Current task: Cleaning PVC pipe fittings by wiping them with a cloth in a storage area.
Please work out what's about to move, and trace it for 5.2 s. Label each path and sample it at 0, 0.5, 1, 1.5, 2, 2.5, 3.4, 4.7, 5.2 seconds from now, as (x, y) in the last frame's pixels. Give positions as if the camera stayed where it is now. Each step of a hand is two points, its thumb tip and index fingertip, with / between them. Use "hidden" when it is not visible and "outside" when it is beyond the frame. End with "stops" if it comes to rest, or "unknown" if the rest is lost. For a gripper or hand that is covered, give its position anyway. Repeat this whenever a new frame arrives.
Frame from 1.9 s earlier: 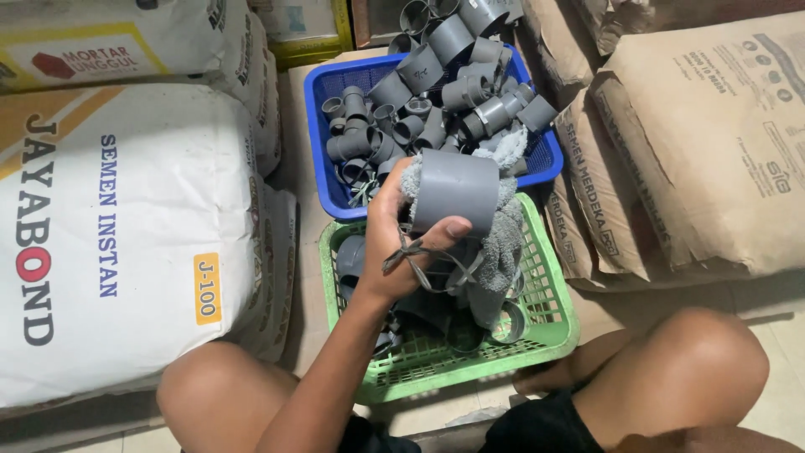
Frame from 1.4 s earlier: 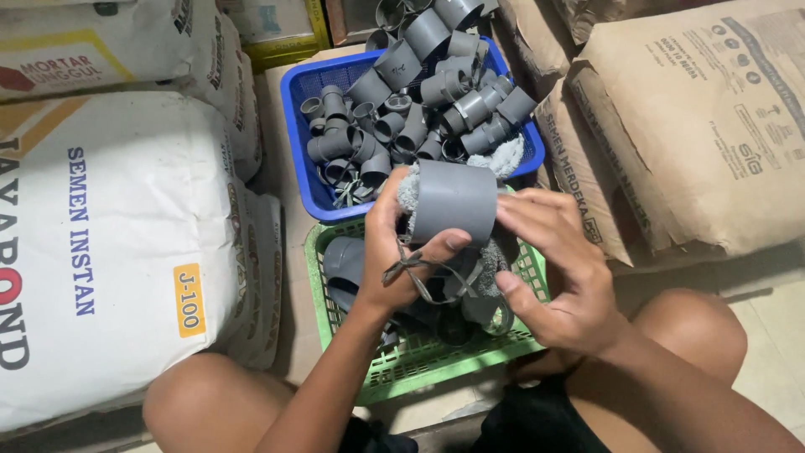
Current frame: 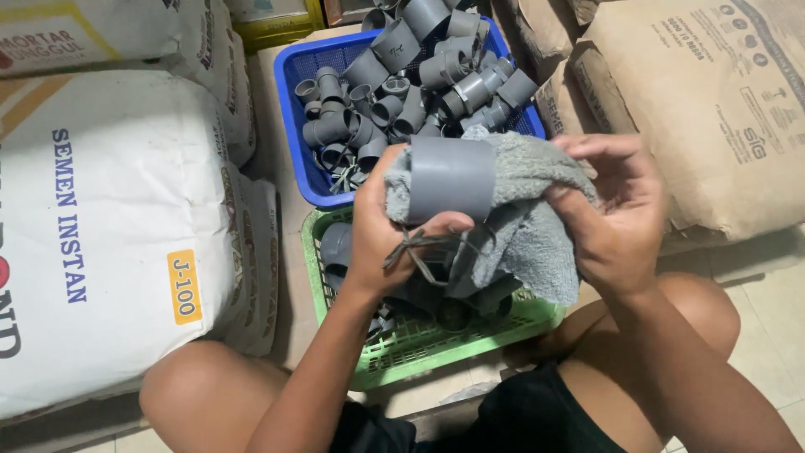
string-tied bundle of grey PVC couplings: (448, 196) (468, 204) (437, 183) (419, 181) (383, 167) (426, 187) (413, 185) (476, 155) (412, 161)
grey-blue terry cloth: (522, 208) (424, 195) (503, 190) (503, 168) (518, 180) (475, 238) (468, 253) (485, 237) (488, 181)
left hand: (484, 226)/(444, 163) (474, 239)/(477, 222) (462, 224)/(425, 181) (436, 195)/(416, 149) (394, 156)/(394, 140) (456, 205)/(433, 157) (443, 199)/(422, 160) (482, 215)/(467, 187) (400, 166)/(417, 146)
right hand: (531, 188)/(568, 152) (505, 246)/(495, 186) (508, 212)/(520, 156) (508, 233)/(541, 111) (534, 190)/(533, 150) (463, 249)/(447, 226) (486, 209)/(473, 186) (487, 203)/(492, 155) (520, 188)/(544, 130)

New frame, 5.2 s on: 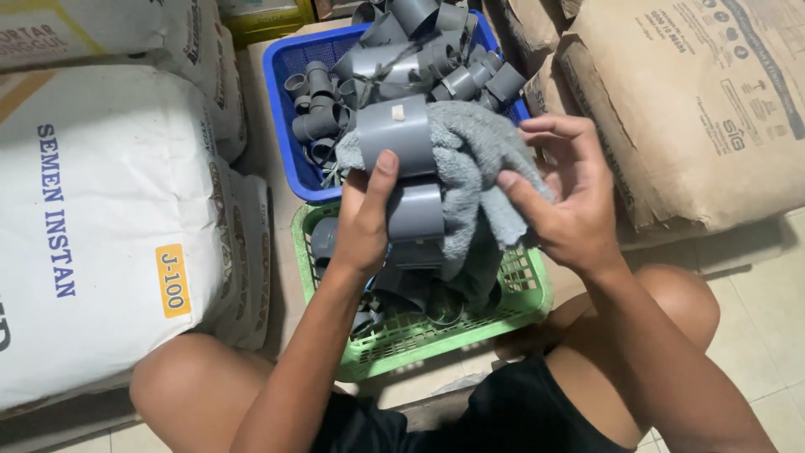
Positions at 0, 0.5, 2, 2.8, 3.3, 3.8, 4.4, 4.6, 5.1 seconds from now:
string-tied bundle of grey PVC couplings: (400, 157) (435, 164) (400, 157) (435, 169) (449, 184) (454, 189) (432, 171) (436, 175) (438, 176)
grey-blue terry cloth: (475, 176) (483, 183) (452, 183) (487, 201) (496, 200) (421, 208) (482, 202) (440, 200) (402, 200)
left hand: (387, 162)/(405, 142) (446, 178)/(451, 192) (392, 177)/(399, 149) (419, 193)/(421, 170) (448, 218)/(438, 183) (454, 218)/(448, 181) (427, 194)/(420, 161) (435, 205)/(425, 173) (444, 192)/(437, 171)
right hand: (506, 183)/(529, 125) (497, 231)/(483, 161) unknown

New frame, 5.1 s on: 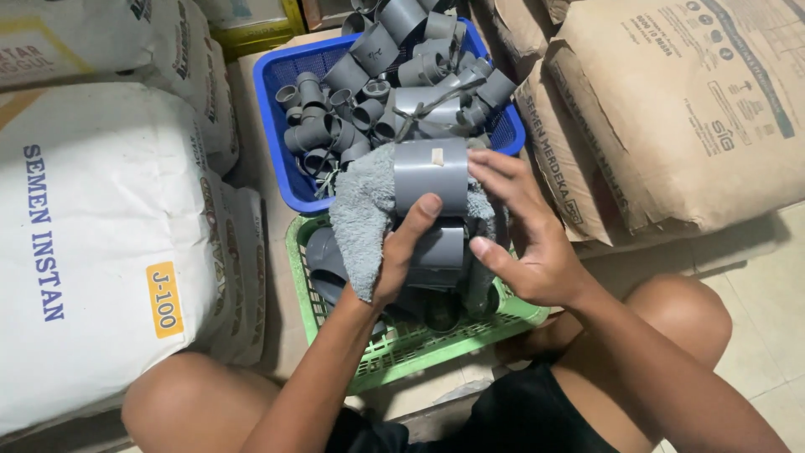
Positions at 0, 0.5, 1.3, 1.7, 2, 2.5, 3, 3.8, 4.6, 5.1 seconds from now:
string-tied bundle of grey PVC couplings: (431, 182) (418, 176) (420, 173) (430, 172) (437, 179) (442, 171) (411, 171) (421, 198) (376, 190) (473, 178)
grey-blue terry cloth: (396, 208) (474, 190) (466, 189) (488, 189) (436, 202) (489, 188) (504, 161) (475, 204) (432, 190) (478, 256)
left hand: (438, 198)/(430, 177) (449, 189)/(423, 164) (459, 204)/(420, 164) (441, 181)/(422, 159) (443, 214)/(438, 182) (444, 205)/(431, 170) (415, 190)/(406, 148) (410, 197)/(421, 173) (346, 158)/(379, 152) (461, 215)/(450, 171)
right hand: (475, 240)/(467, 165) (515, 199)/(520, 120) (466, 240)/(483, 138) (552, 189)/(526, 143) (482, 248)/(474, 191) (529, 190)/(554, 185) (484, 214)/(557, 114) (486, 250)/(474, 206) (434, 282)/(440, 221) (449, 232)/(465, 216)

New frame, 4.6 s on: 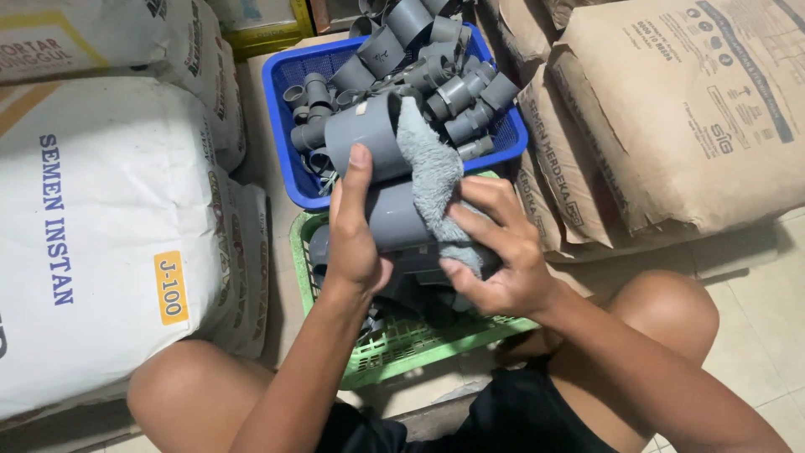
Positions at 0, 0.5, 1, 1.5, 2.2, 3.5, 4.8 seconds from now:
string-tied bundle of grey PVC couplings: (384, 182) (477, 172) (421, 183) (436, 176) (454, 178) (467, 181) (428, 171)
grey-blue terry cloth: (438, 182) (480, 247) (480, 205) (497, 190) (463, 233) (438, 192) (482, 194)
left hand: (357, 150)/(386, 147) (465, 205)/(455, 167) (406, 163)/(439, 167) (419, 168)/(446, 172) (444, 193)/(444, 179) (479, 203)/(462, 184) (414, 178)/(416, 186)
right hand: (438, 271)/(444, 213) (453, 223)/(469, 209) (466, 221)/(506, 127) (515, 171)/(540, 135) (475, 233)/(454, 175) (493, 252)/(478, 198) (482, 217)/(500, 132)

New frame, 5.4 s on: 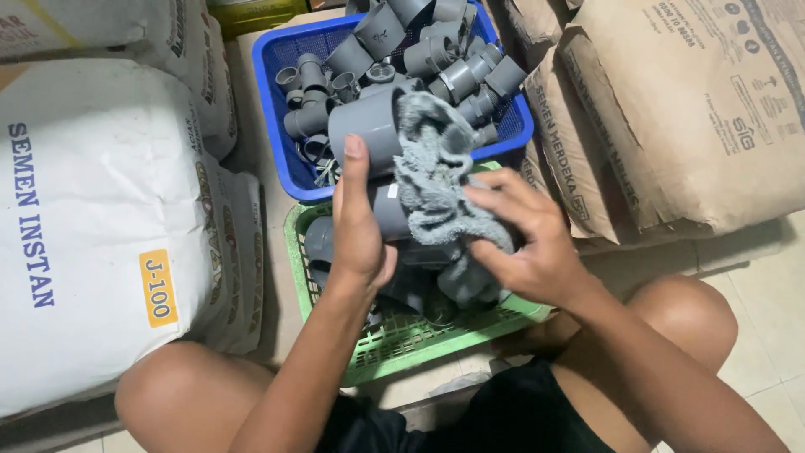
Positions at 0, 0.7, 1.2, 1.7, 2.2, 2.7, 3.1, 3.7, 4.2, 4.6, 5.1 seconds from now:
string-tied bundle of grey PVC couplings: (375, 164) (395, 173) (408, 184) (456, 186) (435, 185) (422, 174) (431, 180) (441, 184) (420, 161) (388, 155) (435, 199)
grey-blue terry cloth: (447, 182) (449, 209) (463, 234) (508, 205) (484, 220) (486, 198) (490, 203) (498, 206) (532, 168) (464, 161) (501, 182)
left hand: (347, 136)/(392, 137) (375, 151)/(407, 156) (404, 161)/(421, 158) (483, 203)/(449, 160) (452, 183)/(435, 156) (433, 169)/(422, 145) (461, 200)/(433, 153) (474, 227)/(440, 169) (419, 171)/(419, 138) (379, 158)/(384, 131) (416, 165)/(405, 156)
right hand: (470, 236)/(461, 204) (449, 231)/(448, 195) (440, 268)/(436, 211) (491, 216)/(491, 187) (486, 208)/(474, 189) (466, 228)/(504, 123) (497, 220)/(491, 184) (472, 221)/(486, 175) (563, 159)/(587, 118) (466, 234)/(471, 215) (442, 242)/(470, 225)

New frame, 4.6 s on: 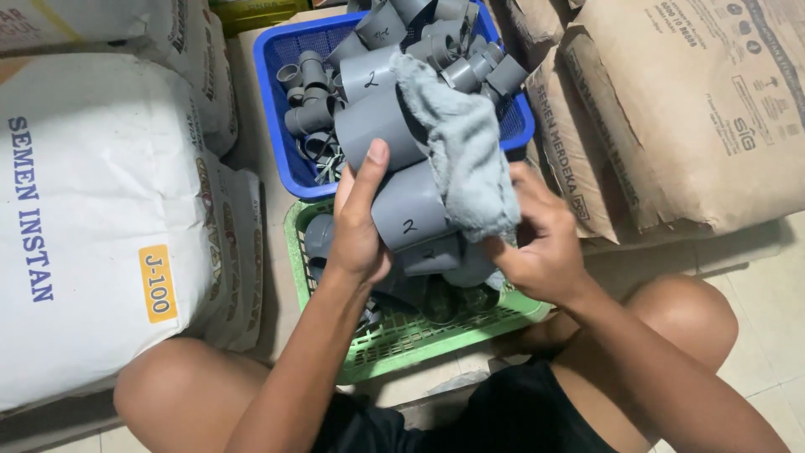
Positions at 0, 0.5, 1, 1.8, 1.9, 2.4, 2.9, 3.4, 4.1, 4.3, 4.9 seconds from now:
string-tied bundle of grey PVC couplings: (390, 151) (437, 195) (473, 186) (456, 219) (467, 206) (465, 190) (475, 184) (474, 191) (449, 175) (444, 170) (452, 174)
grey-blue terry cloth: (465, 157) (503, 179) (539, 158) (521, 223) (524, 212) (529, 193) (526, 197) (522, 212) (497, 221) (495, 206) (514, 211)
left hand: (381, 154)/(385, 128) (418, 161)/(406, 153) (473, 200)/(478, 193) (453, 230)/(454, 202) (470, 222)/(471, 194) (458, 196)/(472, 184) (483, 212)/(474, 181) (474, 207)/(475, 197) (453, 195)/(453, 184) (440, 183)/(450, 183) (450, 187)/(453, 193)
right hand: (467, 230)/(473, 211) (443, 239)/(471, 221) (487, 220)/(523, 182) (488, 270)/(483, 256) (490, 261)/(477, 252) (498, 206)/(524, 153) (528, 264)/(488, 203) (527, 200)/(523, 129) (498, 243)/(467, 182) (477, 233)/(475, 168) (502, 214)/(502, 159)

